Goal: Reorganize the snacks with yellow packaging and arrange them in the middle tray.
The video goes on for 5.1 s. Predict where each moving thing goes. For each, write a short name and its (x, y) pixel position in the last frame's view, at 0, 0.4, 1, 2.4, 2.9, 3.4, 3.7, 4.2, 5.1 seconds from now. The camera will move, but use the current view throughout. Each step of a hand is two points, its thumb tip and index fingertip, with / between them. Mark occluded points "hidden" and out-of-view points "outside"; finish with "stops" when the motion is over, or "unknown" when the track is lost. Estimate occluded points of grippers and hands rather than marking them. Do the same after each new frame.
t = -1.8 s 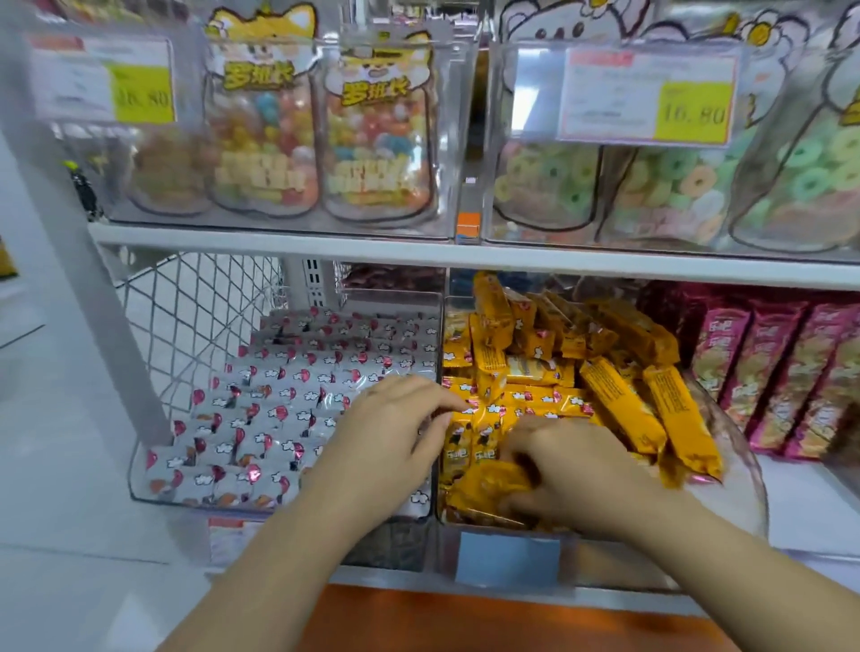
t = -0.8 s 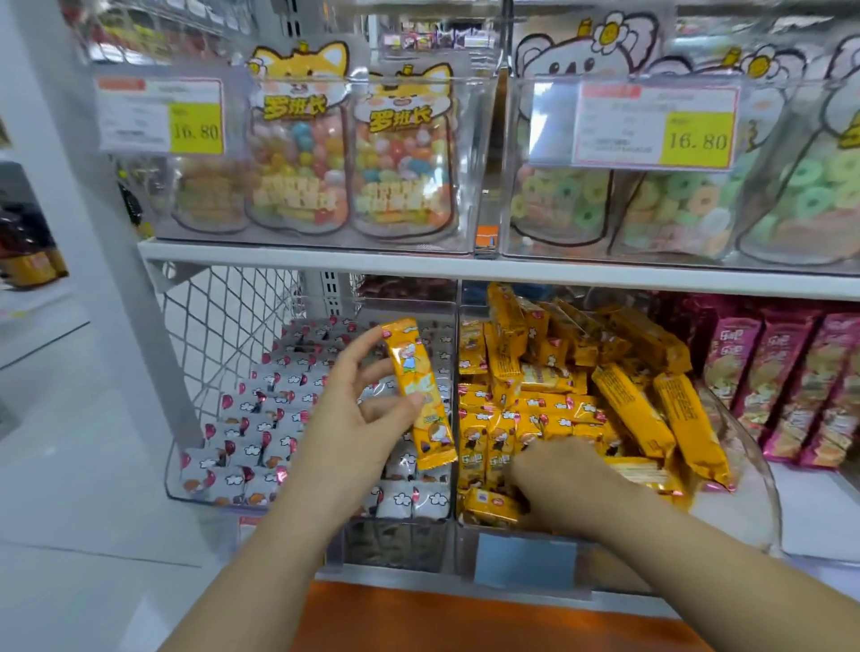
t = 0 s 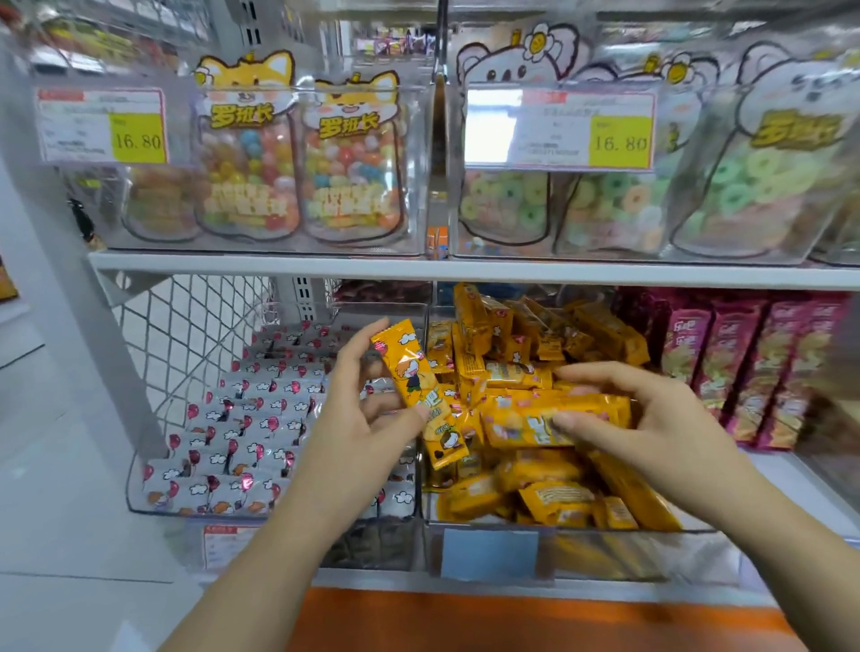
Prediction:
yellow snack packet: (419, 393) (456, 409) (447, 419) (413, 386) (437, 413) (451, 424) (448, 425) stops
yellow snack packet: (551, 417) (541, 420) (464, 460) (446, 415) (437, 440) (442, 446) stops
yellow snack packet: hidden hidden hidden (481, 495) (481, 495) (481, 495) (487, 493) (486, 499) (616, 386)
left hand: (429, 403)/(399, 316) (464, 413)/(463, 362) (455, 421)/(452, 384) (449, 404)/(413, 342) (467, 461)/(460, 366) (472, 471)/(473, 380) (470, 468)/(477, 379) (468, 475)/(478, 388) (471, 473)/(480, 388)
right hand: (558, 418)/(547, 371) (543, 409)/(552, 381) (465, 455)/(460, 406) (511, 415)/(506, 396) (502, 461)/(483, 426) (639, 431)/(621, 396) (511, 464)/(502, 433) (496, 479)/(512, 469) (618, 413)/(625, 384)

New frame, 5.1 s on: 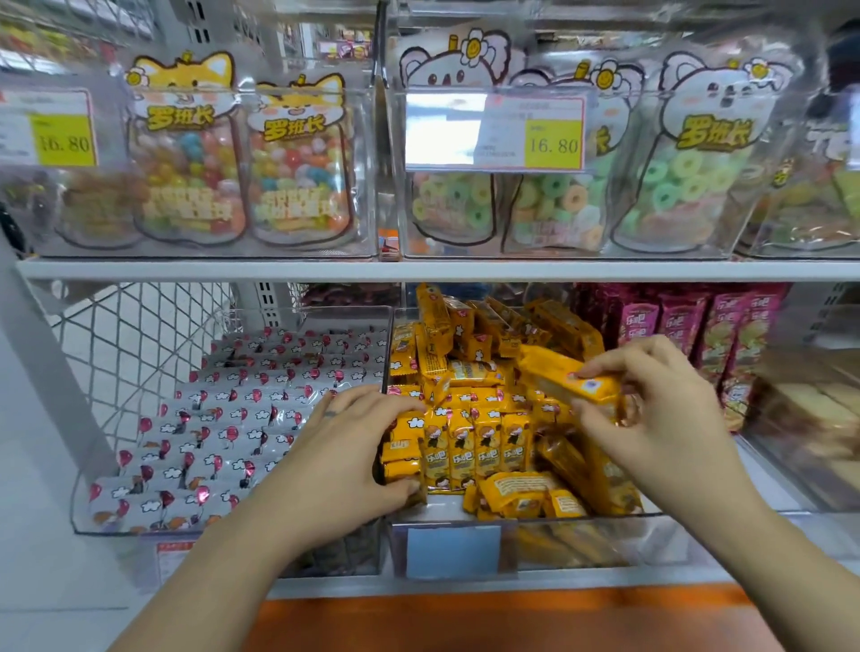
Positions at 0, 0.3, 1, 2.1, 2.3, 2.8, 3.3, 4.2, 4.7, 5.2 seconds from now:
yellow snack packet: (407, 430) (408, 429) (385, 397) (377, 409) (399, 421) (412, 454) (417, 455) hidden hidden hidden
yellow snack packet: (402, 452) (402, 452) (381, 428) (381, 441) (395, 444) (414, 489) (420, 488) hidden hidden hidden
yellow snack packet: (567, 379) (605, 393) (609, 438) (609, 438) hidden hidden hidden hidden hidden hidden
yellow snack packet: (517, 491) (517, 491) (496, 497) (461, 494) (495, 487) (545, 441) (516, 451) (408, 496) stops
yellow snack packet: hidden hidden hidden hidden hidden (492, 500) (492, 500) (492, 500) (476, 453) (506, 413)
left hand: (433, 472)/(440, 387) (434, 473)/(440, 387) (406, 451)/(403, 371) (408, 465)/(403, 379) (426, 468)/(428, 378) (424, 469)/(423, 397) (422, 469)/(430, 407) (420, 493)/(420, 473) (422, 487)/(409, 493) (500, 465)/(489, 385)
right hand: (571, 405)/(576, 377) (610, 418)/(622, 404) (482, 460)/(469, 444) (449, 507)/(445, 472) (500, 478)/(490, 439) (567, 383)/(554, 408) (519, 442)/(523, 408) (474, 446)/(460, 442) (473, 464)/(459, 436) (522, 431)/(498, 402)

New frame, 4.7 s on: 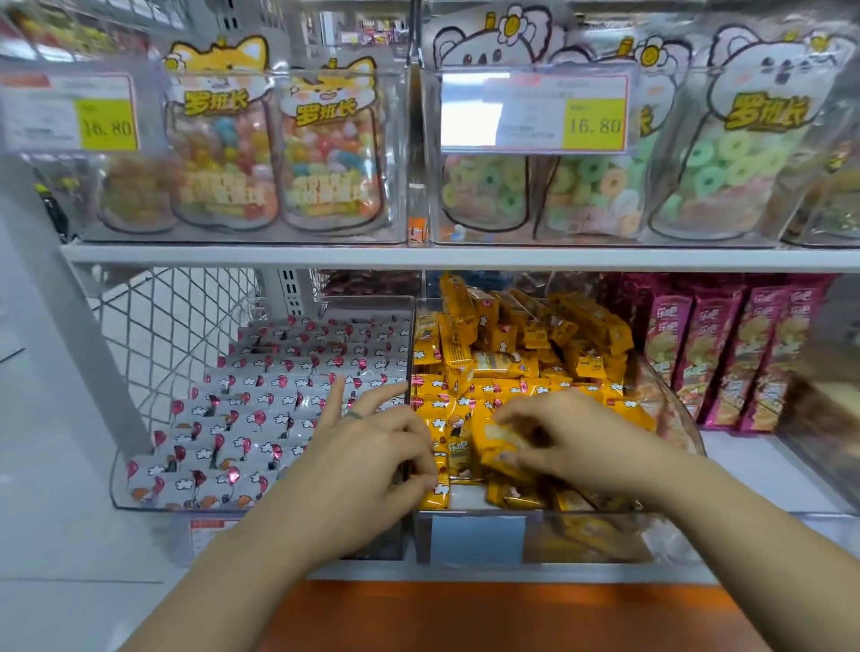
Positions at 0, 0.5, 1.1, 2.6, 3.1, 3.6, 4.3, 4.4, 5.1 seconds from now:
yellow snack packet: (500, 444) (535, 404) (485, 436) (470, 474) (468, 478) (469, 475) hidden hidden hidden
yellow snack packet: hidden hidden hidden (628, 462) (613, 466) (591, 454) (543, 418) (537, 391) (485, 482)
left hand: (448, 475)/(434, 481) (528, 455)/(517, 375) (455, 431)/(464, 405) (444, 446)/(470, 435) (456, 441)/(484, 430) (455, 446)/(482, 444) (539, 458)/(533, 391) (523, 448)/(524, 380) (492, 456)/(502, 440)
right hand: (497, 455)/(483, 426) (553, 421)/(527, 391) (477, 432)/(482, 392) (460, 463)/(475, 447) (576, 423)/(579, 376) (591, 474)/(607, 449) (562, 437)/(540, 414) (561, 412)/(562, 358) (472, 483)/(473, 455)

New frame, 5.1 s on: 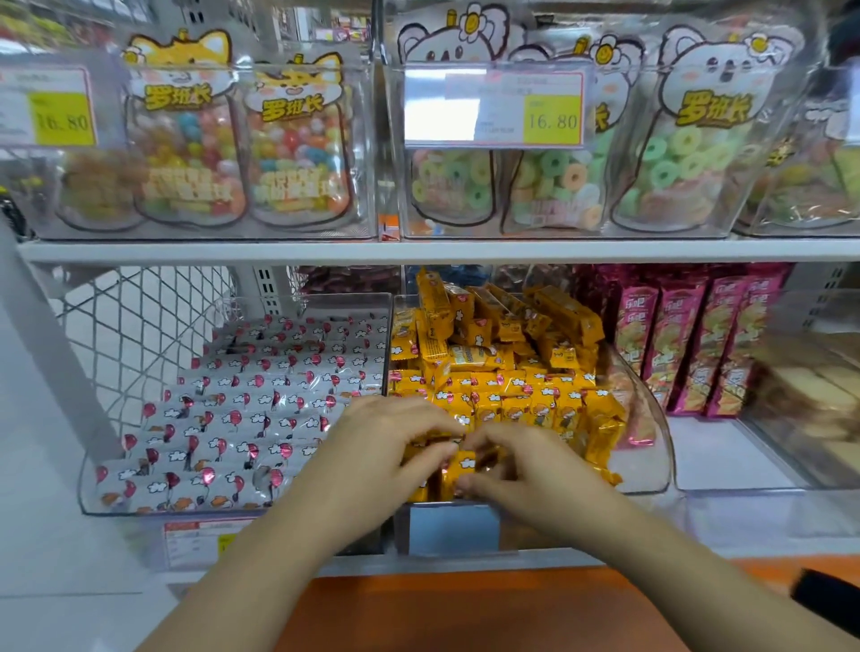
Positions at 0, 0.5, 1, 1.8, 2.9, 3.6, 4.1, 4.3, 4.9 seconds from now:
yellow snack packet: (460, 470) (486, 479) (485, 476) (489, 479) hidden hidden hidden hidden hidden
yellow snack packet: hidden hidden hidden hidden (551, 418) (484, 447) (478, 472) (476, 476) (484, 470)
left hand: (466, 445)/(477, 430) (457, 464)/(468, 435) (461, 464)/(468, 438) (453, 472)/(463, 451) (526, 466)/(514, 391) (491, 438)/(499, 396) (506, 468)/(516, 431) (494, 473)/(499, 450) (503, 475)/(493, 449)
right hand: (448, 473)/(450, 446) (497, 475)/(529, 503) (495, 479)/(511, 506) (512, 481)/(548, 488) (558, 453)/(556, 404) (522, 468)/(506, 468) (520, 470)/(518, 483) (516, 479)/(525, 488) (559, 448)/(556, 433)

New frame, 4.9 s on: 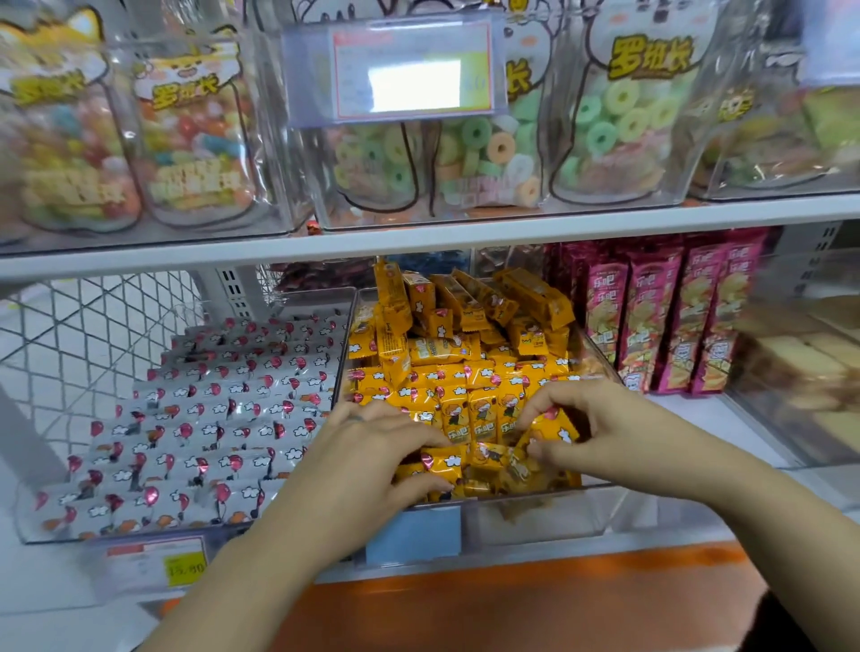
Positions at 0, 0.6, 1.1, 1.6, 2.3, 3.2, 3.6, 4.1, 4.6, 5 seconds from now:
yellow snack packet: (554, 441) (520, 414) (439, 441) (434, 453) (434, 454) (432, 453) (435, 454) (434, 452) hidden hidden
yellow snack packet: hidden (525, 470) (525, 470) (489, 465) (488, 472) (482, 442) (472, 411) (454, 429) (440, 445) (440, 441)
yellow snack packet: hidden hidden hidden hidden hidden (519, 412) (512, 385) (495, 397) (477, 385) (502, 386)
left hand: (456, 477)/(453, 448) (456, 467)/(464, 478) (446, 438)/(458, 411) (435, 439)/(454, 431) (423, 451)/(448, 440) (404, 461)/(445, 446) (402, 460)/(446, 443) (402, 458)/(443, 436) (462, 467)/(445, 439) (433, 470)/(437, 465)
right hand: (517, 444)/(513, 429) (534, 407)/(525, 362) (438, 450)/(426, 423) (506, 469)/(515, 468) (475, 479)/(507, 484) (477, 423)/(486, 419) (460, 359)/(457, 382) (448, 416)/(462, 398) (443, 403)/(455, 366) (450, 401)/(464, 376)

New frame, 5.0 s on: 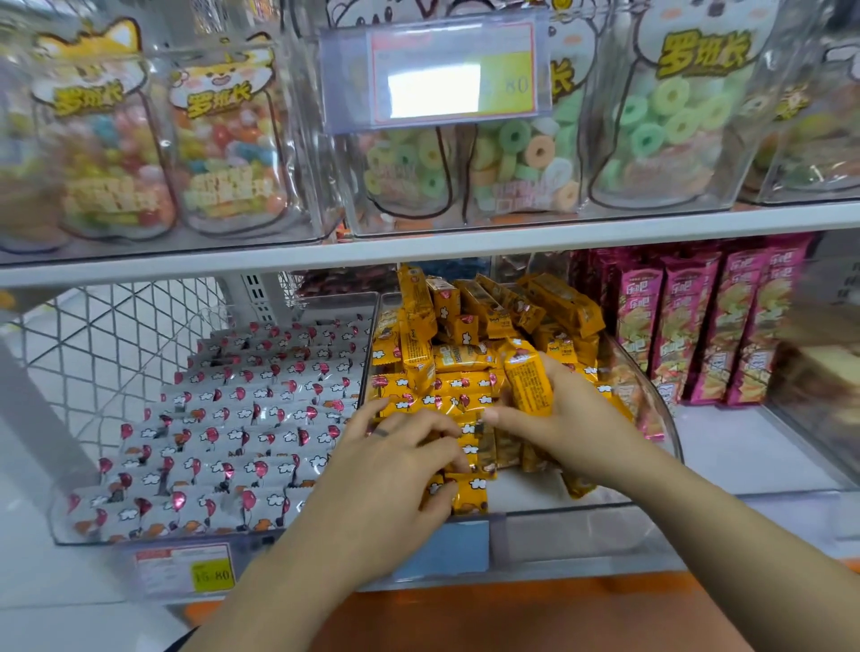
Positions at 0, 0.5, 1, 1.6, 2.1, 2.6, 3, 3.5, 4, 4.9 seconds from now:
yellow snack packet: (532, 397) (544, 445) (505, 488) (507, 495) stops
yellow snack packet: hidden hidden (611, 424) (589, 454) (568, 435) (533, 422) (561, 380) (528, 425) (509, 461) (503, 466)
yellow snack packet: (566, 304) (566, 304) (566, 304) (566, 304) (566, 304) (566, 304) (566, 304) (566, 304) (566, 304) (542, 307)
left hand: (460, 483)/(464, 477) (453, 477)/(445, 488) (470, 480)/(477, 462) (493, 484)/(507, 474) (492, 484)/(504, 476) (488, 486)/(503, 477) (486, 486)/(500, 476) (487, 487)/(500, 481) (501, 498)/(509, 476) (497, 480)/(518, 453)
right hand: (477, 411)/(491, 385) (511, 442)/(563, 433) (480, 497)/(508, 494) (620, 413)/(591, 399) (578, 424)/(569, 386) (509, 394)/(549, 397) (604, 326)/(598, 326) (533, 441)/(541, 415) (520, 479)/(527, 494) (572, 328)/(570, 319)

